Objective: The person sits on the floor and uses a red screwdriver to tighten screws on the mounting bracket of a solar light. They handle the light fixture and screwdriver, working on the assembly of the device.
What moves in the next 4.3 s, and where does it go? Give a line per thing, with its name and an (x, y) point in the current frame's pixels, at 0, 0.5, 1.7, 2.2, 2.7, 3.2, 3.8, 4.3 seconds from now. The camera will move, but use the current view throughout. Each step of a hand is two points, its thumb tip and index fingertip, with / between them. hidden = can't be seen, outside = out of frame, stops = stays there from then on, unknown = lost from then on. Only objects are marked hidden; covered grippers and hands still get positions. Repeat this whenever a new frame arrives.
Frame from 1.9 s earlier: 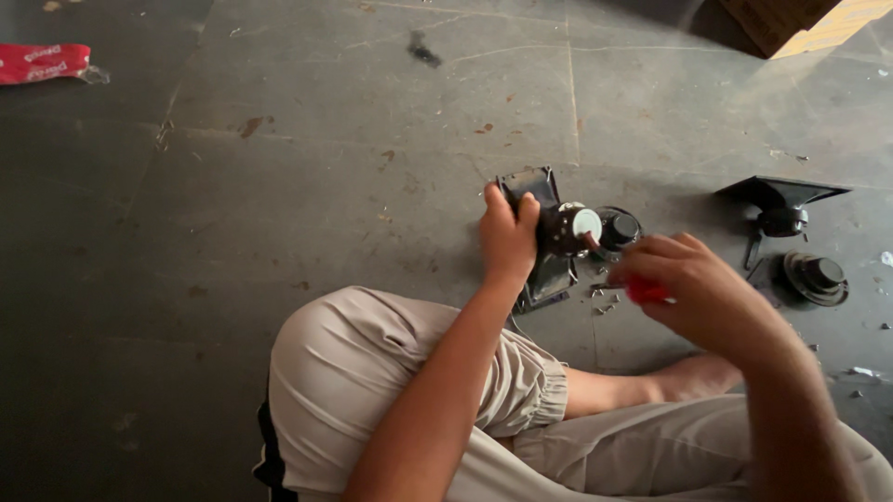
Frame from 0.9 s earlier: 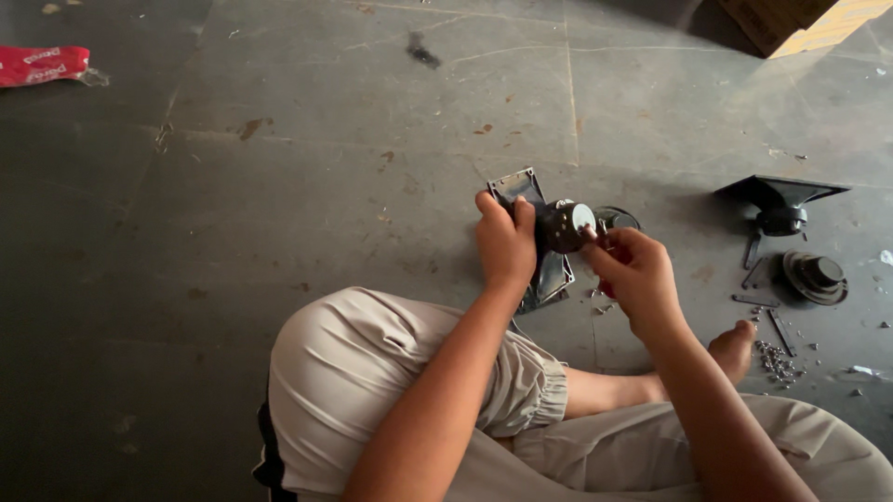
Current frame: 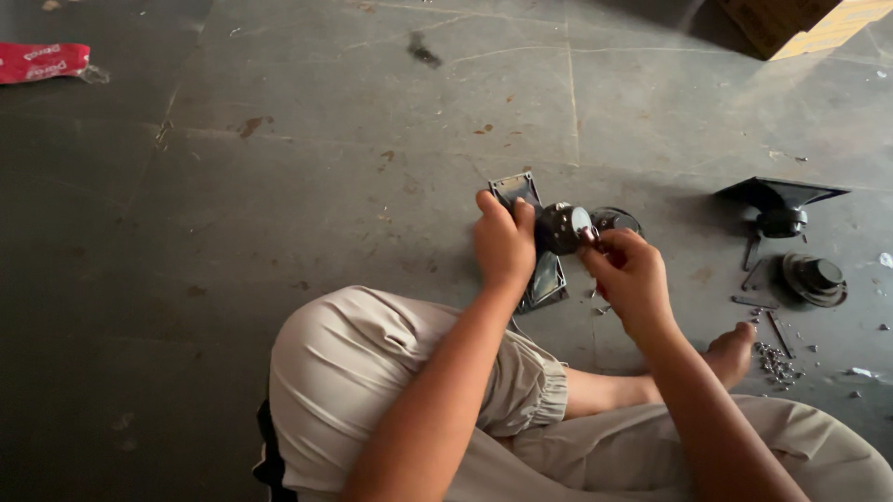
left hand: (524, 199)/(499, 202) (527, 214)/(506, 219) (527, 209)/(504, 213) (529, 207)/(511, 212) (531, 207)/(509, 211) (535, 208)/(512, 209) (526, 199)/(502, 203) (529, 208)/(508, 212)

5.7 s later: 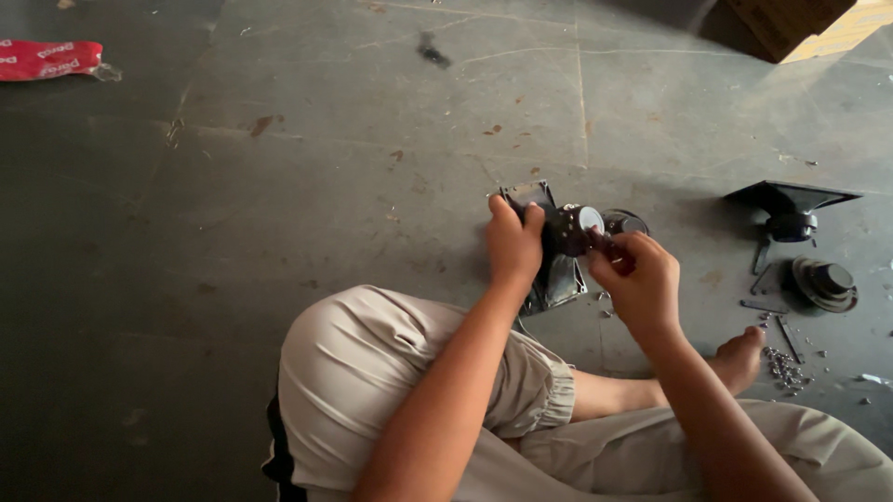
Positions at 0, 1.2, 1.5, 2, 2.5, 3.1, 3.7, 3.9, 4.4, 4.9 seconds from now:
black horn-shaped fixture: (558, 240) (556, 229) (558, 240) (569, 255) (569, 258) (549, 249) (547, 259) (546, 260) (551, 260) (544, 265)
red screwdriver: (618, 261) (658, 280) (667, 284) (614, 309) (618, 295) (657, 277) (631, 276) (616, 284) (613, 302) (603, 310)
left hand: (535, 204)/(510, 204) (526, 196)/(515, 198) (539, 201)/(524, 201) (541, 227)/(548, 208) (551, 265)/(555, 217) (522, 224)/(569, 230) (534, 253)/(551, 236) (514, 233)/(541, 218) (519, 225)/(550, 210) (521, 232)/(549, 216)
right hand: (593, 256)/(603, 246) (622, 288)/(630, 286) (656, 248)/(652, 257) (592, 287)/(613, 283) (603, 287)/(614, 261) (662, 273)/(663, 251) (619, 281)/(637, 258) (606, 288)/(616, 257) (601, 303)/(614, 282) (586, 311)/(598, 287)

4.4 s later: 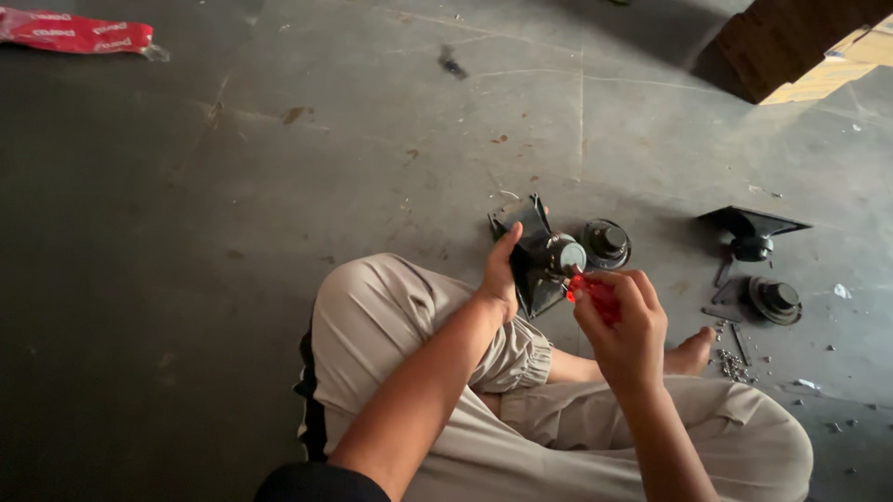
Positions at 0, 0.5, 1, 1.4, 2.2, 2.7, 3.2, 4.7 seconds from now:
red screwdriver: (590, 293) (581, 298) (577, 289) (564, 283) (584, 272) (596, 311) (607, 289) (604, 279)
left hand: (516, 224)/(544, 214) (517, 231)/(543, 220) (527, 243)/(553, 230) (537, 238)/(569, 254) (534, 237)/(565, 259) (535, 241)/(554, 251) (531, 229)/(561, 247) (538, 228)/(567, 249)
right hand: (580, 293)/(592, 276) (567, 298)/(579, 278) (566, 291)/(591, 277) (576, 299)/(578, 278) (568, 284)/(597, 276) (609, 288)/(596, 313) (598, 294)/(606, 274) (596, 282)/(604, 262)

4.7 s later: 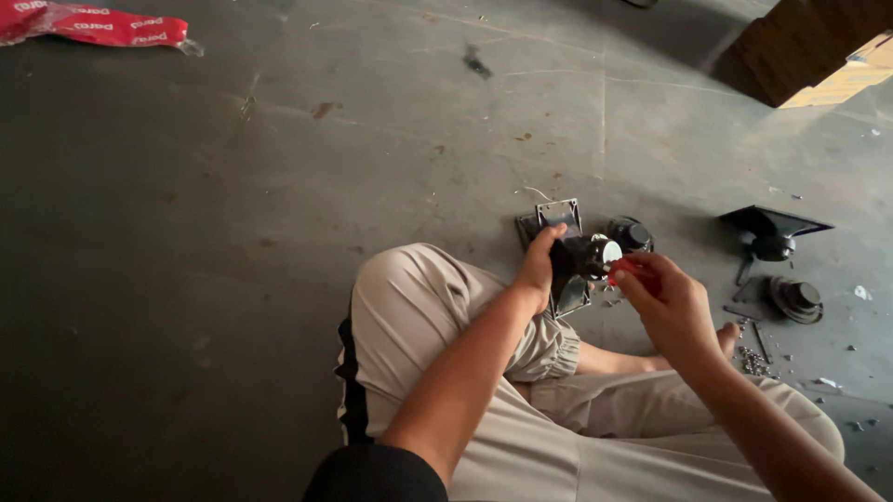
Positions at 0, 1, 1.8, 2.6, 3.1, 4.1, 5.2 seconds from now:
red screwdriver: (629, 273) (614, 278) (622, 259) (601, 265) hidden hidden (587, 250)
right hand: (622, 276)/(628, 257) (634, 289)/(618, 276) (606, 279)/(609, 244) (631, 273)/(614, 257) (617, 262)/(605, 255) (593, 274)/(600, 256) (601, 267)/(599, 255)

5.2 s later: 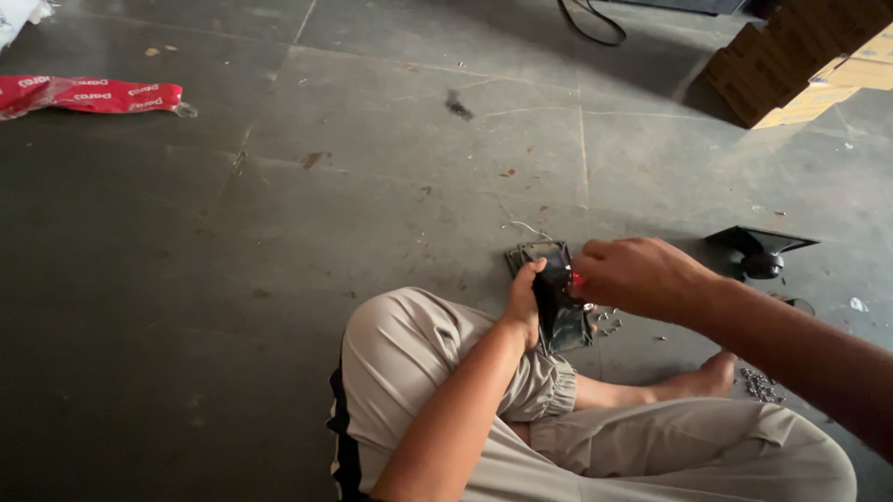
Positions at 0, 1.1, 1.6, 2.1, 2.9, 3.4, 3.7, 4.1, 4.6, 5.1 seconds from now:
black horn-shaped fixture: (558, 294) (550, 282) (566, 285) (563, 288) (573, 292) (574, 293) (573, 291) (577, 287) (585, 284) (587, 285)
red screwdriver: (576, 282) (596, 263) (615, 268) (597, 258) (620, 279) (627, 281) (629, 276) (636, 275) (655, 285) (645, 285)
left hand: (542, 260)/(583, 273) (524, 250)/(563, 248) (542, 252)/(580, 249) (536, 254)/(573, 249) (550, 254)/(586, 254) (550, 256)/(588, 256) (549, 255)/(584, 255) (552, 257)/(592, 263) (560, 252)/(597, 255) (561, 252)/(594, 255)
right hand: (592, 298)/(589, 286) (584, 278)/(599, 236) (588, 269)/(615, 243) (592, 271)/(611, 231) (617, 261)/(636, 262) (629, 259)/(651, 271) (627, 266)/(650, 251) (621, 269)/(641, 259) (631, 291)/(671, 265) (629, 285)/(639, 270)

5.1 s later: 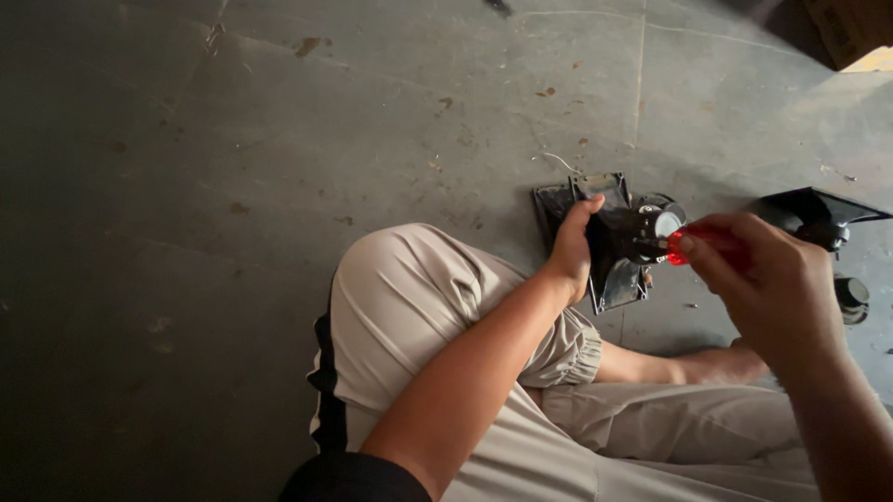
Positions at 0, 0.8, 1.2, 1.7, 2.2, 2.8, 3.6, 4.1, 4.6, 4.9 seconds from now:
red screwdriver: (705, 248) (699, 255) (694, 250) (668, 236) (705, 228) (677, 241) (668, 234) (682, 226) (681, 215) (680, 211)
left hand: (596, 196)/(635, 204) (601, 196)/(646, 222) (602, 199)/(642, 225) (600, 203)/(647, 229) (609, 203)/(646, 220) (602, 201)/(649, 227) (597, 202)/(650, 224) (595, 196)/(649, 215) (589, 195)/(645, 215) (590, 196)/(638, 206)
right hand: (686, 246)/(699, 230) (685, 276)/(677, 240) (672, 272)/(696, 247) (750, 269)/(657, 234) (678, 235)/(702, 206) (695, 271)/(682, 240) (654, 240)/(689, 207) (673, 254)/(680, 203) (659, 223)/(710, 182) (672, 225)/(702, 170)

